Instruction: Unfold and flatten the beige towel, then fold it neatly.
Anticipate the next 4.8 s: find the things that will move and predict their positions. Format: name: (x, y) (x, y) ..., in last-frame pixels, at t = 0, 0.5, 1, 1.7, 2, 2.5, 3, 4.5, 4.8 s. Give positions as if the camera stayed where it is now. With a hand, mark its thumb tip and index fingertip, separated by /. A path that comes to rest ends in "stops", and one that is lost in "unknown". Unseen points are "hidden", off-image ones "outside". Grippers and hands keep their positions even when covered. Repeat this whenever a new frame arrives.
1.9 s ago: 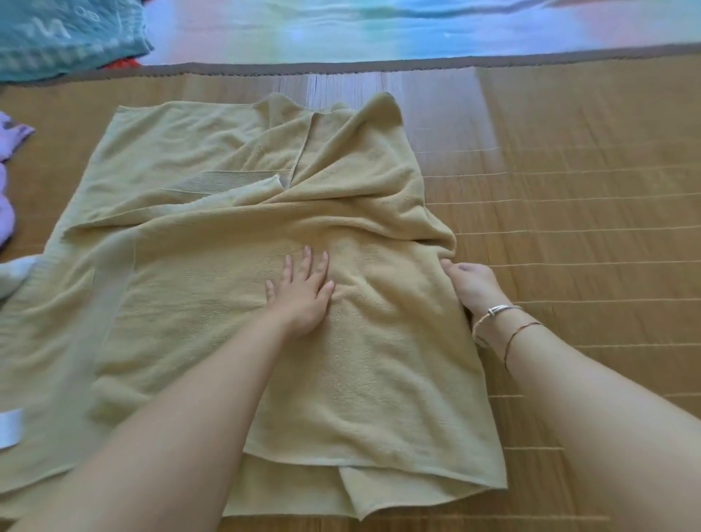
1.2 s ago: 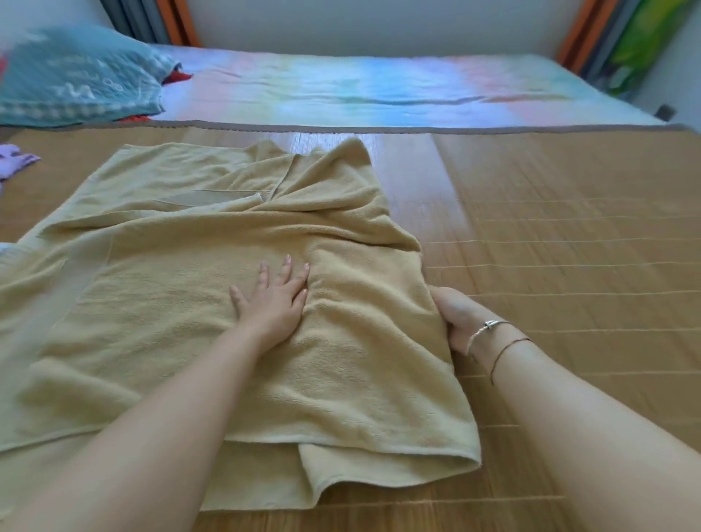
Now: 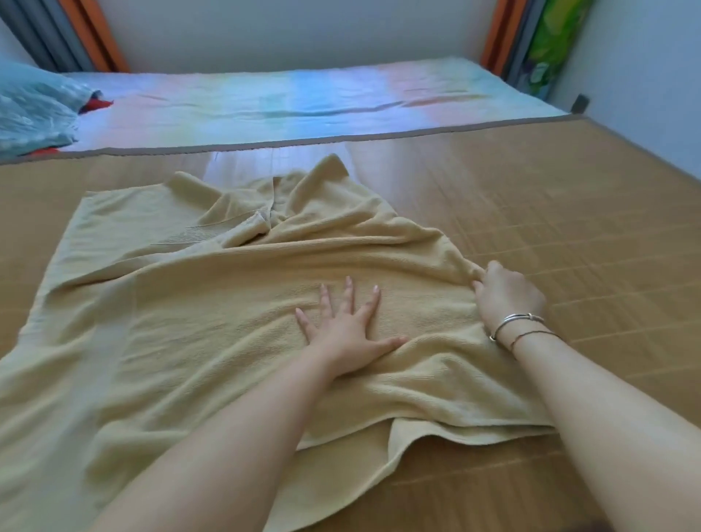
beige towel: (252, 313) (292, 326) (224, 371) (148, 411) (167, 404) (225, 371) (277, 356) (243, 407) (233, 403)
left hand: (409, 340)/(381, 286) (248, 413)/(232, 361) outside outside outside outside/(203, 501) (379, 455)/(389, 450) outside outside
right hand: (482, 276)/(493, 277) (353, 363)/(351, 342) outside/(49, 514) outside outside/(97, 501) (389, 495)/(397, 456) (566, 459)/(623, 444) outside/(174, 529) outside

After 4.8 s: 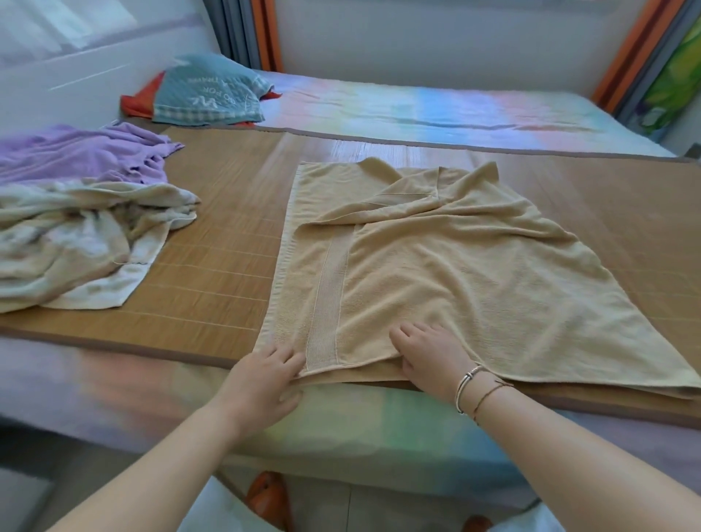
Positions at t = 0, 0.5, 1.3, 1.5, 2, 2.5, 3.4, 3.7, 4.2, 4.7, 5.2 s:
beige towel: (438, 269) (436, 267) (389, 269) (396, 256) (384, 230) (352, 213) (344, 217) (349, 218) (393, 236) (402, 235) (401, 236)
left hand: (299, 399)/(292, 383) (235, 361)/(269, 335) (302, 227)/(310, 225) (324, 210)/(327, 204) (320, 192)/(320, 195) (288, 168)/(292, 183) (296, 182)/(289, 189) (288, 182)/(281, 177) (371, 183)/(363, 177) (388, 198)/(374, 186) (395, 199)/(390, 187)
right hand: (414, 366)/(401, 352) (401, 363)/(394, 350) (383, 232)/(377, 235) (394, 214)/(386, 206) (376, 185)/(370, 176) (301, 177)/(295, 169) (310, 164)/(307, 159) (313, 169)/(323, 155) (439, 189)/(445, 184) (480, 201)/(473, 199) (438, 205)/(446, 191)

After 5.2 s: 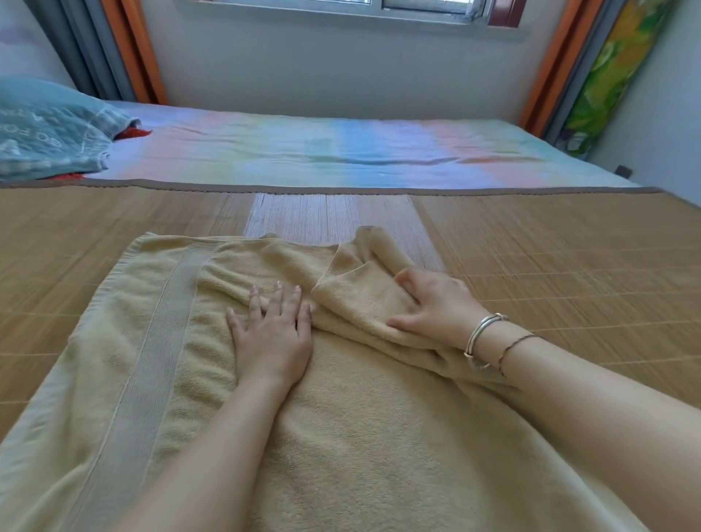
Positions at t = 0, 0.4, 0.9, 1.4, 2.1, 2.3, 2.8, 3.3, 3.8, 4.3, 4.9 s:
beige towel: (323, 378) (320, 380) (340, 406) (365, 378) (380, 346) (386, 340) (401, 342) (396, 372) outside outside outside
left hand: (305, 305)/(297, 278) (312, 304)/(285, 270) (319, 300)/(308, 283) (341, 284)/(307, 271) (361, 251)/(328, 241) (360, 245)/(326, 230) (417, 269)/(394, 247) (538, 367)/(514, 328) outside outside (601, 411)/(610, 348)
right hand: (384, 313)/(393, 280) (419, 288)/(424, 295) (433, 304)/(457, 299) (524, 227)/(525, 228) (496, 231)/(497, 231) (506, 233)/(507, 238) (530, 259)/(542, 271) (640, 409)/(628, 402) outside outside outside

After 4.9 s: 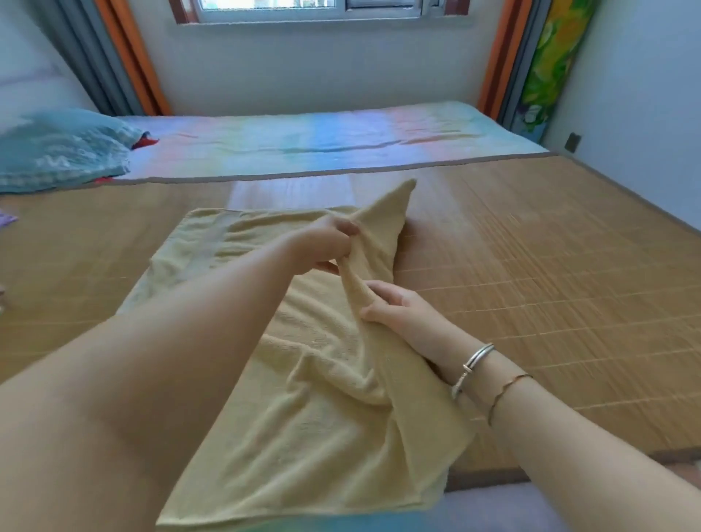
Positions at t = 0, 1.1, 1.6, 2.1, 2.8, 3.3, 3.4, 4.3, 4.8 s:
beige towel: (307, 340) (172, 326) (116, 353) (92, 367) (135, 363) (184, 345) (189, 341) (166, 399) (178, 396)
left hand: (340, 250)/(363, 231) (103, 330)/(122, 299) (46, 431)/(32, 440) outside (19, 444)/outside (104, 398)/(97, 383) (108, 379)/(101, 364) (124, 383)/(92, 365) (134, 367)/(113, 341)
right hand: (359, 310)/(344, 286) (63, 382)/(74, 362) (87, 464)/(109, 427) (193, 444)/(179, 424) (167, 385)/(173, 365) (211, 307)/(216, 286) (220, 305)/(224, 286) (218, 374)/(224, 343) (234, 401)/(254, 362)

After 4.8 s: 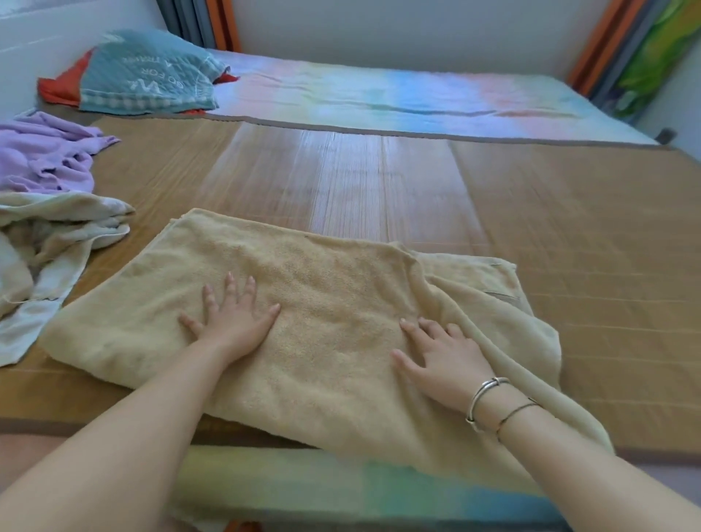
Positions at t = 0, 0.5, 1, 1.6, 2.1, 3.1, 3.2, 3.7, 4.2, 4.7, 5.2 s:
beige towel: (334, 335) (344, 338) (364, 344) (368, 333) (369, 333) (419, 343) (421, 344) (420, 341) (413, 352) (408, 398) (401, 351)
left hand: (280, 302)/(252, 274) (417, 331)/(404, 289) (421, 286)/(403, 256) (397, 263)/(376, 242) (374, 284)/(348, 265) (409, 238)/(406, 240) (406, 242)/(401, 238) (386, 372)/(362, 313) (249, 416)/(298, 355) (235, 366)/(230, 374) (319, 291)/(305, 261)
right hand: (394, 348)/(400, 314) (526, 328)/(543, 316) (526, 318)/(528, 323) (528, 274)/(525, 262) (524, 320)/(522, 338) (540, 267)/(532, 259) (546, 259)/(541, 254) (433, 397)/(428, 340) (494, 434)/(444, 363) (547, 418)/(524, 408) (476, 316)/(477, 293)

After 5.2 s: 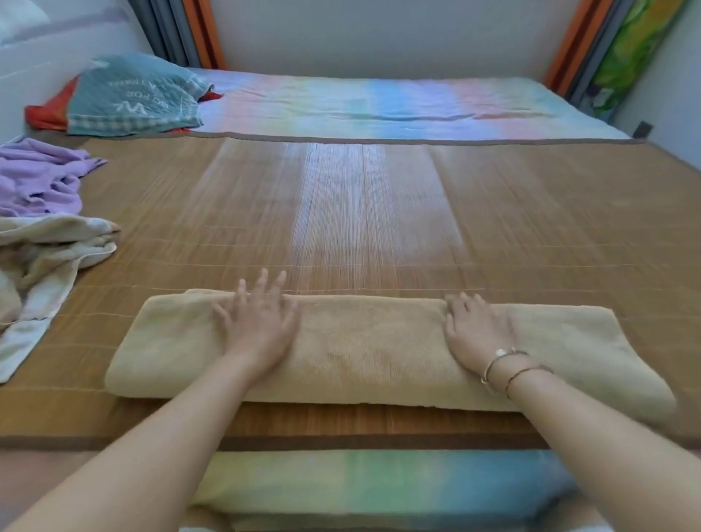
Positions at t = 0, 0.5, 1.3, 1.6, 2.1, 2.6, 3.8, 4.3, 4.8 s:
beige towel: (378, 351) (380, 353) (391, 370) (506, 412) (447, 388) (415, 379) (267, 345) hidden hidden
left hand: (297, 298)/(283, 269) (354, 310)/(348, 281) (485, 363)/(459, 327) (607, 335)/(586, 344) (319, 279)/(349, 307) (348, 319)/(317, 310) (107, 310)/(124, 310) unknown
right hand: (450, 314)/(452, 292) (482, 318)/(488, 295) (630, 364)/(632, 377) outside (382, 273)/(386, 291) (460, 311)/(459, 290) (368, 355)/(373, 359) unknown

